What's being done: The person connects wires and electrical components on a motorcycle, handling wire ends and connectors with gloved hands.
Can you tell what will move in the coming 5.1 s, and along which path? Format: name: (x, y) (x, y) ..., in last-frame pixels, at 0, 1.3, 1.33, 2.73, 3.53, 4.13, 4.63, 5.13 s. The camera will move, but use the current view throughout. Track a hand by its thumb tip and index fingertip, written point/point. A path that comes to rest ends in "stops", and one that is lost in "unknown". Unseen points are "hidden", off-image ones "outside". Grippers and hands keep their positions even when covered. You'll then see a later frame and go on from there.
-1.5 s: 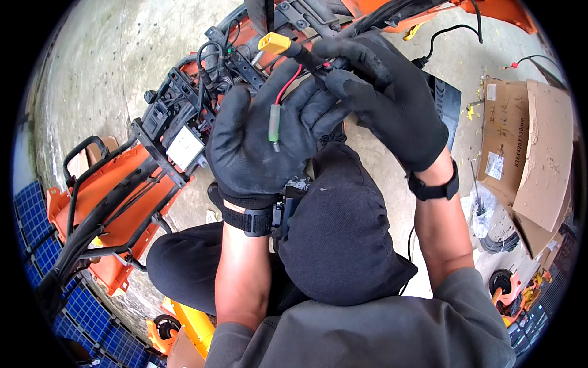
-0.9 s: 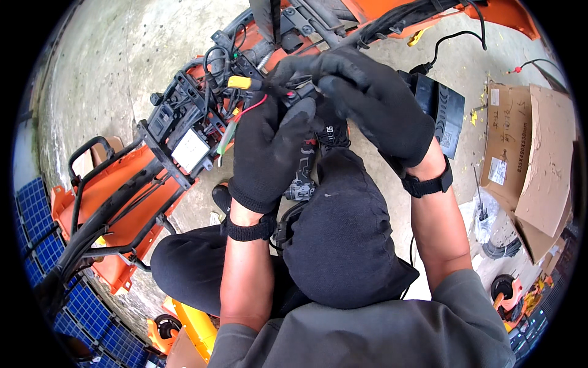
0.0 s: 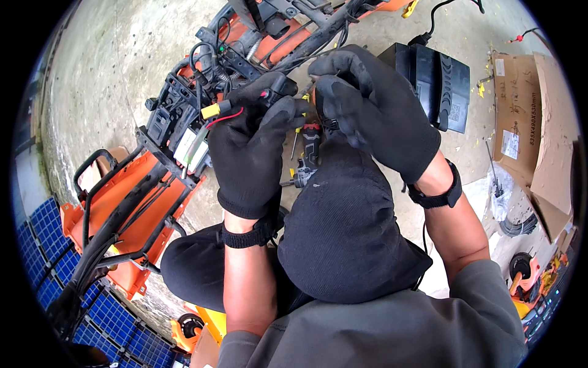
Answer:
wiring harness with black plug and yellow connector: (257, 97) (302, 100) (304, 100) (308, 98) (317, 113) (315, 119) (314, 115) (306, 107)
left hand: (282, 108)/(275, 80) (320, 112)/(309, 89) (321, 112)/(311, 92) (322, 116)/(324, 110) (332, 137)/(324, 122) (335, 133)/(318, 118) (328, 122)/(316, 102) (317, 118)/(310, 96)
right hand: (331, 88)/(319, 78) (340, 113)/(337, 90) (341, 112)/(339, 92) (344, 104)/(347, 96) (327, 111)/(319, 99) (327, 121)/(321, 122) (324, 127)/(310, 88) (348, 81)/(340, 109)

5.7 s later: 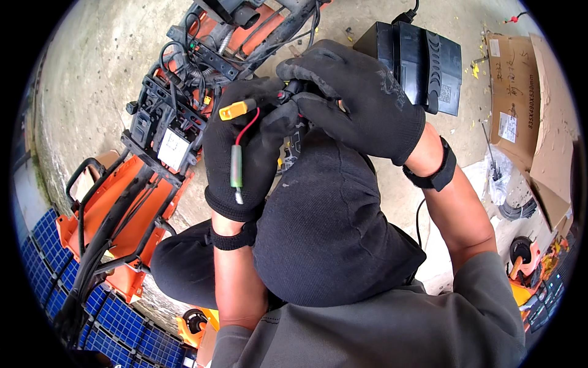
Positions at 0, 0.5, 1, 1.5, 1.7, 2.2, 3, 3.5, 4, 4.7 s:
wiring harness with black plug and yellow connector: (274, 98) (274, 92) (291, 103) (275, 131) (269, 141) (278, 144) (274, 124) (289, 112) (294, 94) (289, 86)
left hand: (284, 118)/(275, 95) (288, 113)/(280, 89) (300, 121)/(293, 93) (249, 124)/(253, 96) (270, 150)/(261, 103) (278, 144)/(269, 112) (266, 115)/(289, 110) (277, 102)/(297, 98) (284, 110)/(296, 100) (296, 98)/(295, 91)
right hand: (305, 100)/(291, 66) (311, 90)/(289, 76) (316, 79)/(303, 83) (289, 102)/(288, 104) (270, 104)/(277, 106) (284, 114)/(276, 94) (309, 88)/(297, 85) (327, 115)/(322, 90) (324, 123)/(326, 106) (323, 110)/(323, 98)

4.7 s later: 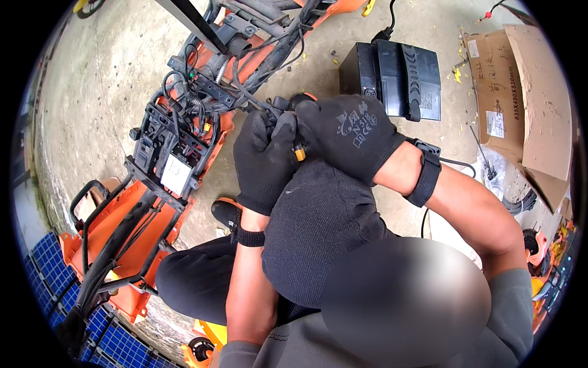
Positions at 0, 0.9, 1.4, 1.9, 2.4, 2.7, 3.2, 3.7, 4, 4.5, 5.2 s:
wiring harness with black plug and yellow connector: (283, 109) (291, 105) (289, 107) (291, 125) (282, 133) (264, 148) (266, 142) (260, 140) (264, 138) (261, 134) (251, 137)
small metal blade: hidden hidden hidden hidden hidden (283, 109) (286, 100) (272, 104) (272, 105) stops
left hand: (290, 119)/(289, 113) (301, 114)/(289, 118) (302, 112)/(285, 122) (292, 132)/(296, 140) (290, 156)/(276, 125) (289, 164)/(264, 122) (286, 156)/(267, 125) (265, 146)/(273, 144) (267, 152)/(264, 140) (273, 145)/(265, 139) (261, 150)/(262, 143)
right hand: (315, 129)/(314, 118) (318, 118)/(320, 110) (315, 116)/(317, 105) (319, 126)/(316, 112) (310, 111)/(302, 91) (272, 129)/(264, 109) (275, 111)/(257, 105) (263, 119)/(263, 112) (270, 118)/(262, 108) (284, 119)/(265, 113) (256, 129)/(256, 115)

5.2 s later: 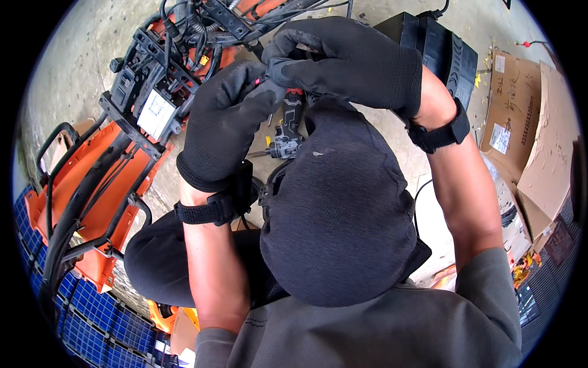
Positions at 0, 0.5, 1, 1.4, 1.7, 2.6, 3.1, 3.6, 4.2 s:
wiring harness with black plug and yellow connector: (266, 76) (279, 86) (302, 54) (277, 45) (286, 41) (331, 57) (332, 51) (337, 57) (340, 64)
small metal blade: (304, 48) (324, 40) (342, 34) (358, 29) (343, 41) (344, 64) (343, 54) (350, 53) (350, 58)
left hand: (275, 96)/(278, 87) (298, 104)/(291, 85) (311, 79)/(300, 50) (279, 64)/(277, 58) (289, 62)/(288, 49) (333, 83)/(328, 49) (337, 70)/(317, 66) (350, 77)/(326, 71) (354, 88)/(333, 74)
right hand: (279, 66)/(280, 51) (290, 76)/(286, 53) (305, 74)/(288, 26) (347, 41)/(330, 40) (348, 51)/(331, 33) (354, 82)/(364, 67) (353, 79)/(362, 59) (356, 64)/(371, 57) (358, 70)/(371, 63)

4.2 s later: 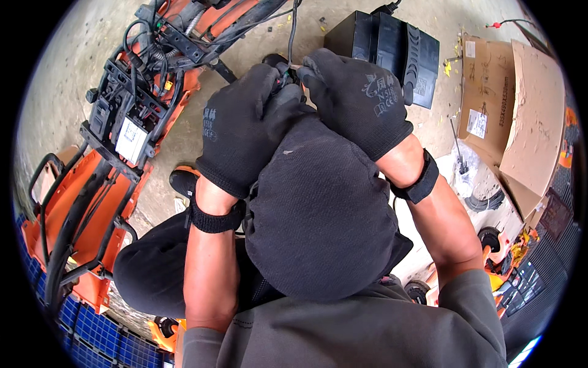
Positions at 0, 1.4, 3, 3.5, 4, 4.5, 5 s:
wiring harness with black plug and yellow connector: (284, 75) (255, 87) (258, 70) (260, 69) (260, 71) (265, 68) (264, 67)
small metal blade: (295, 67) (293, 56) (279, 42) (273, 74) (273, 77) (273, 74) (273, 70)
left hand: (300, 96)/(280, 86) (254, 109)/(255, 96) (256, 94)/(246, 64) (259, 89)/(250, 71) (260, 93)/(250, 74) (266, 99)/(257, 68) (270, 99)/(258, 72)
right hand: (303, 78)/(318, 69) (293, 67)/(290, 56) (279, 48)/(266, 43) (285, 92)/(287, 62) (288, 89)/(289, 68) (284, 85)/(291, 65) (281, 77)/(297, 61)

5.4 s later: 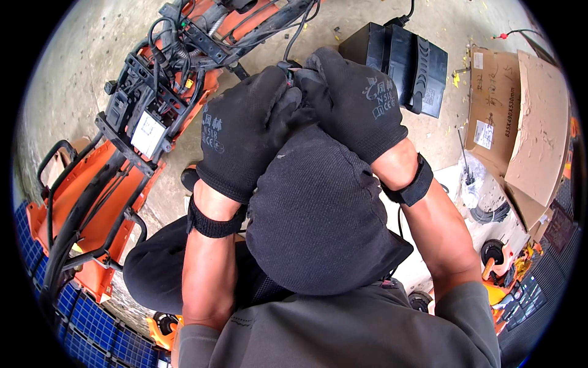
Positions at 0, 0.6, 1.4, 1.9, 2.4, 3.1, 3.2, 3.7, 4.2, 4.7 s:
wiring harness with black plug and yellow connector: (288, 74) (265, 80) (259, 86) (254, 98) (248, 91) (252, 86) (251, 87) (246, 86) (257, 96) (259, 70)
small metal blade: (294, 70) (305, 80) (273, 72) hidden hidden hidden hidden (276, 109) (288, 105) (281, 73)
left hand: (302, 109)/(284, 75) (270, 104)/(262, 85) (255, 108)/(255, 100) (252, 131)/(254, 100) (257, 132)/(258, 105) (246, 131)/(240, 91) (246, 130)/(242, 90) (245, 129)/(249, 99) (249, 123)/(256, 104) (262, 108)/(251, 66)
right hand: (300, 78)/(316, 67) (317, 83)/(322, 75) (262, 81)/(268, 84) (256, 81)/(267, 79) (258, 90)/(263, 86) (271, 84)/(260, 58) (262, 98)/(245, 66) (284, 106)/(250, 75) (278, 109)/(252, 72) (295, 83)/(286, 72)

